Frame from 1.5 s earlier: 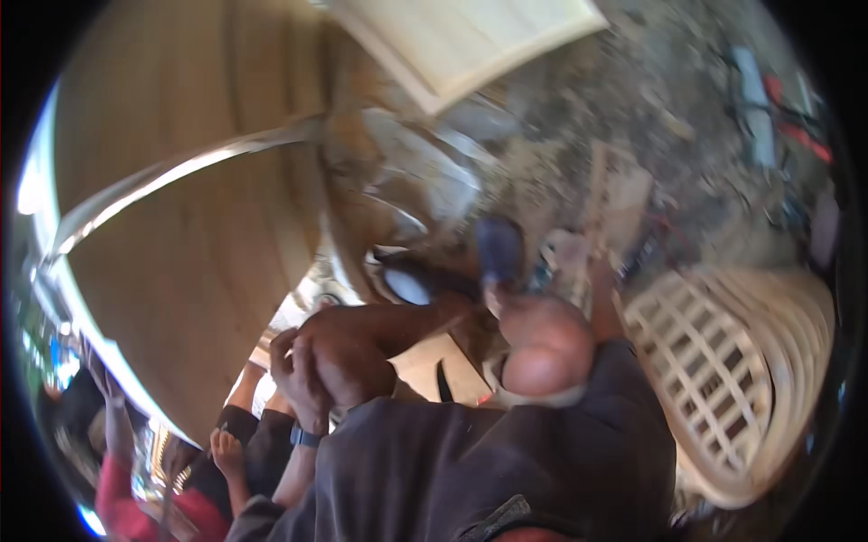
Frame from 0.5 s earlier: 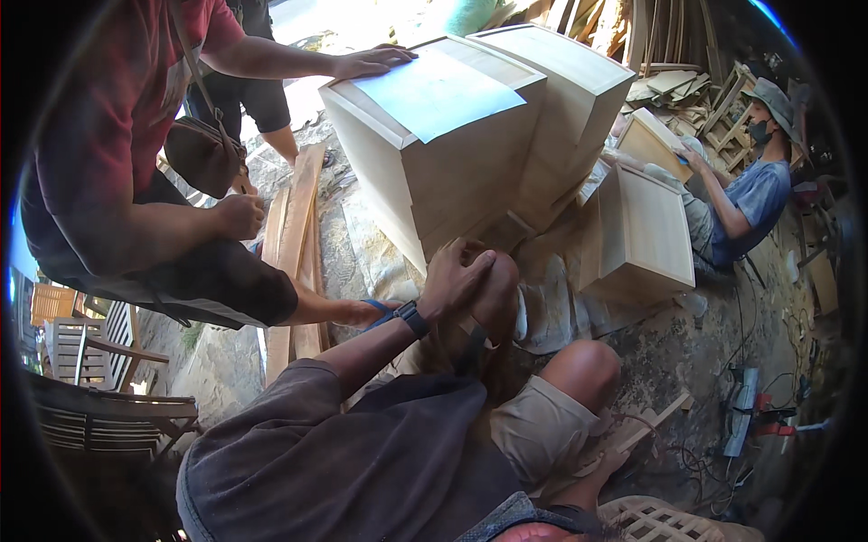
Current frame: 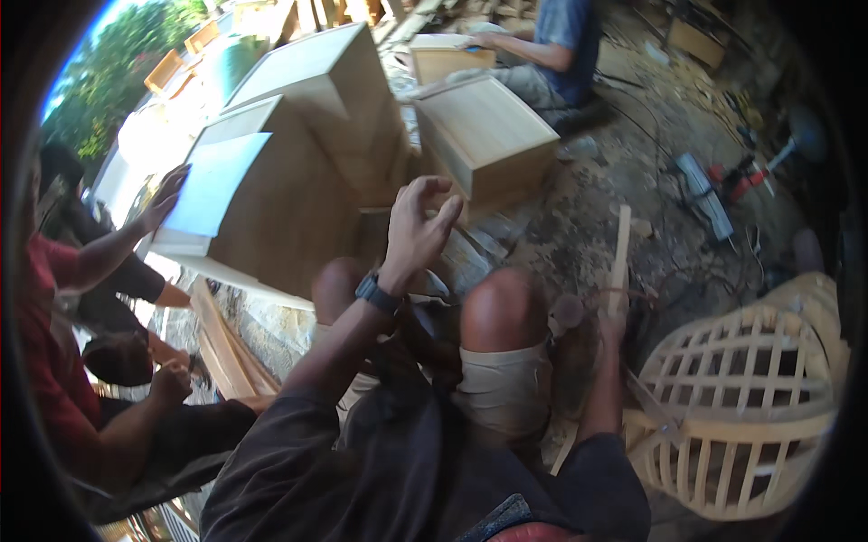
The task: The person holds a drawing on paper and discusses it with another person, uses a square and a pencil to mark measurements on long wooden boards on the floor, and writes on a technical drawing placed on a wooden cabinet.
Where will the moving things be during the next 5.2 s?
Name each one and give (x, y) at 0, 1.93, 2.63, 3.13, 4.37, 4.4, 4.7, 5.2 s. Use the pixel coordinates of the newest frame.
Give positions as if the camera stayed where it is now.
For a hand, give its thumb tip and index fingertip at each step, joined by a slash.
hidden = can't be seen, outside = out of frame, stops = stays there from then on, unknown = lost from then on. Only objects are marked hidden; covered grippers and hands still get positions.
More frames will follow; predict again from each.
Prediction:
thin wooden strip: (614, 305) (210, 43) (207, 47) (217, 56) (224, 61) stops
left hand: (446, 211)/(437, 200) (382, 165)/(378, 161) (372, 166)/(368, 157) (363, 169)/(362, 162) (371, 172)/(369, 165) stops

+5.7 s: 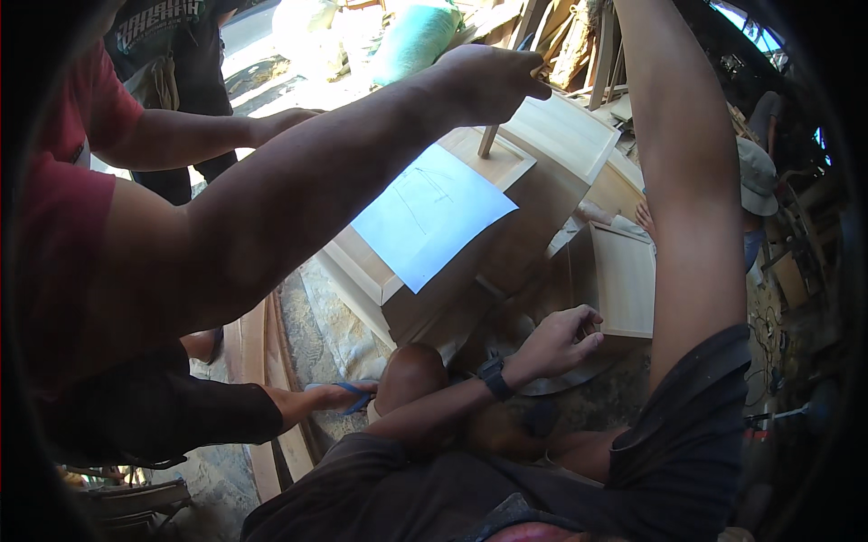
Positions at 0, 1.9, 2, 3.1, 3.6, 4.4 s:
thin wooden strip: (525, 27) hidden hidden (276, 123) stops
left hand: (604, 336)/(599, 321) (611, 342)/(607, 315) (603, 341)/(599, 313) (581, 389)/(584, 376) (578, 385)/(580, 374) (576, 376)/(583, 367)

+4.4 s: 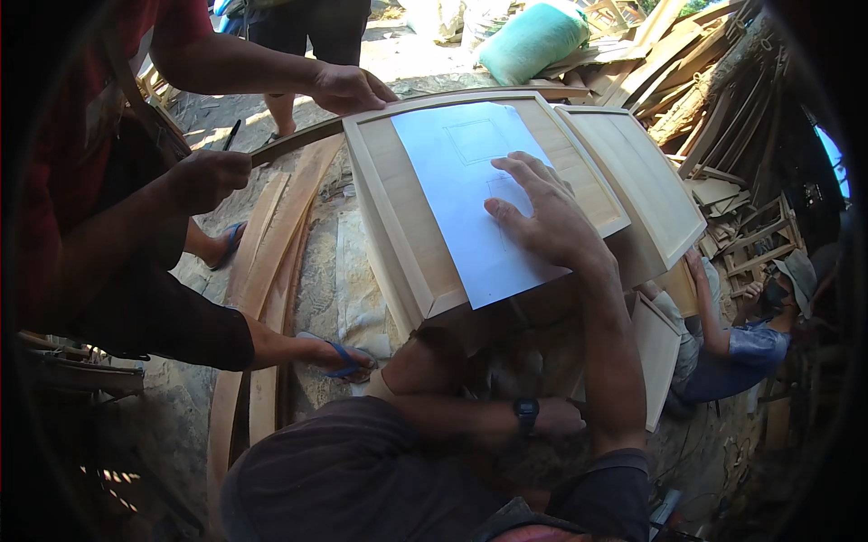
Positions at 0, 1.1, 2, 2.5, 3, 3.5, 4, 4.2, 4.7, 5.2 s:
left hand: (563, 435)/(573, 429) (559, 438)/(570, 428) (581, 441)/(599, 427) (594, 441)/(612, 426) (593, 440)/(609, 425) (596, 436)/(608, 421) (592, 443)/(598, 434) (582, 451)/(590, 441) (590, 449)/(603, 433) (581, 453)/(606, 417)
right hand: (495, 205)/(504, 165) (644, 47)/(625, 50) (432, 59)/(447, 79) (436, 91)/(451, 96) (423, 87)/(441, 99) (428, 66)/(455, 79) (425, 83)/(445, 95) (430, 79)/(451, 88) (427, 76)/(457, 88) (421, 77)/(455, 92)

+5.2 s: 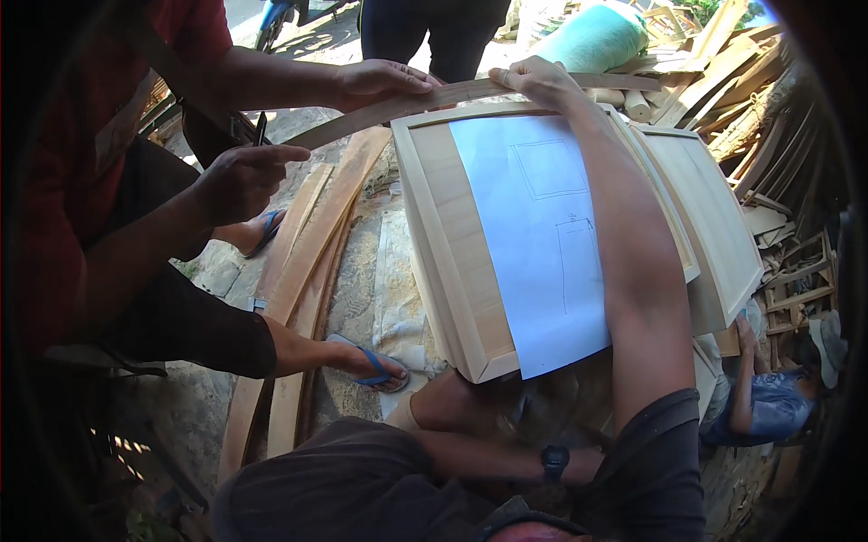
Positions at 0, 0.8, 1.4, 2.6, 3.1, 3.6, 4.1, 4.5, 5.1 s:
thin wooden strip: (454, 92) (453, 102) (470, 83) (342, 180) stops
left hand: (603, 499)/(635, 464) (614, 484)/(627, 474) (622, 478)/(643, 458) (590, 494)/(612, 471) (593, 485)/(608, 470) (595, 488)/(607, 471) (598, 484)/(606, 470) stops
right hand: (488, 73)/(525, 95) (480, 103)/(527, 106) (484, 89)/(534, 84) (595, 227)/(584, 204) (529, 241)/(519, 194) (569, 230)/(572, 186) (551, 171)/(531, 154) (550, 180)/(530, 158) (536, 158)/(545, 171)

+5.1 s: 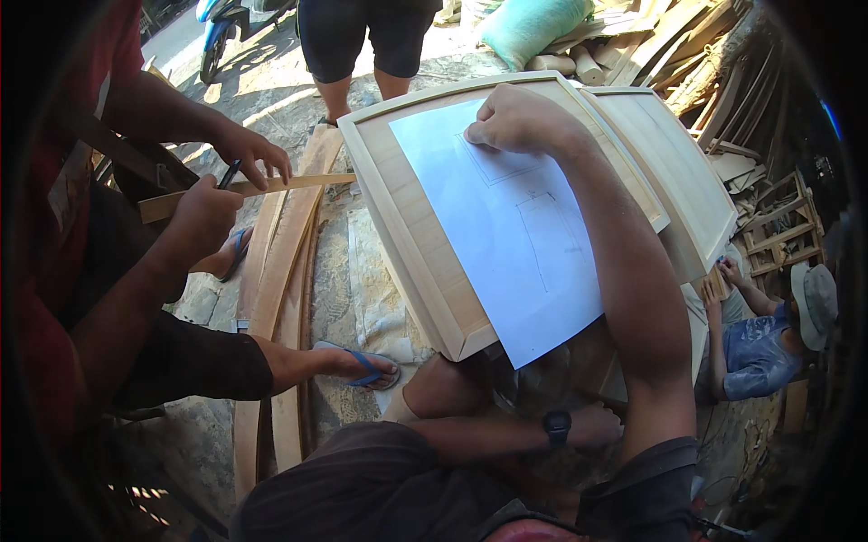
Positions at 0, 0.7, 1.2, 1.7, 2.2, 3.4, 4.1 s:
left hand: (605, 443)/(612, 431) (618, 442)/(635, 430) (606, 441)/(627, 426) (597, 448)/(599, 442) (593, 445)/(600, 438) (543, 442)/(548, 424) (274, 519)/(295, 485)
right hand: (484, 136)/(495, 147) (480, 140)/(496, 154) (499, 154)/(503, 144) (510, 179)/(502, 156) (513, 180)/(503, 153) (487, 221)/(507, 164) (437, 233)/(480, 170)

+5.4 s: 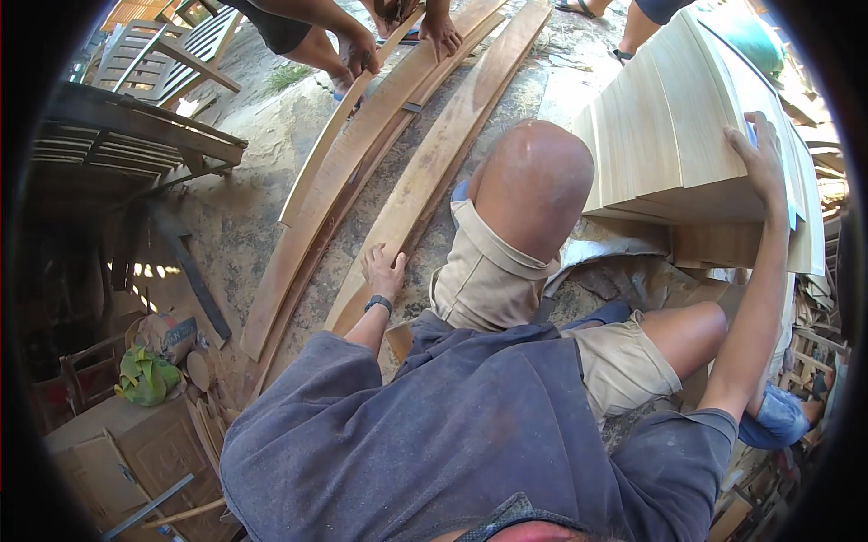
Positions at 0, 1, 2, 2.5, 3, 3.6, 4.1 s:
long pale wooden board: (431, 163) (403, 187) (416, 156) stops
long brown wooden board: (346, 152) (346, 152) (412, 123) (395, 159) (425, 172) (418, 193) (418, 193)
left hand: (402, 257)/(382, 246) (405, 258)/(377, 245) (341, 254)/(317, 218) (354, 268)/(333, 235) (387, 269)/(361, 244) (363, 209)/(340, 212) (342, 249)/(316, 245)
right hand: (732, 128)/(746, 115) (719, 91)/(727, 81) (594, 148)/(588, 137) (590, 144)/(582, 134) (592, 137)/(590, 113) (573, 163)/(571, 141) (557, 157)/(554, 137)

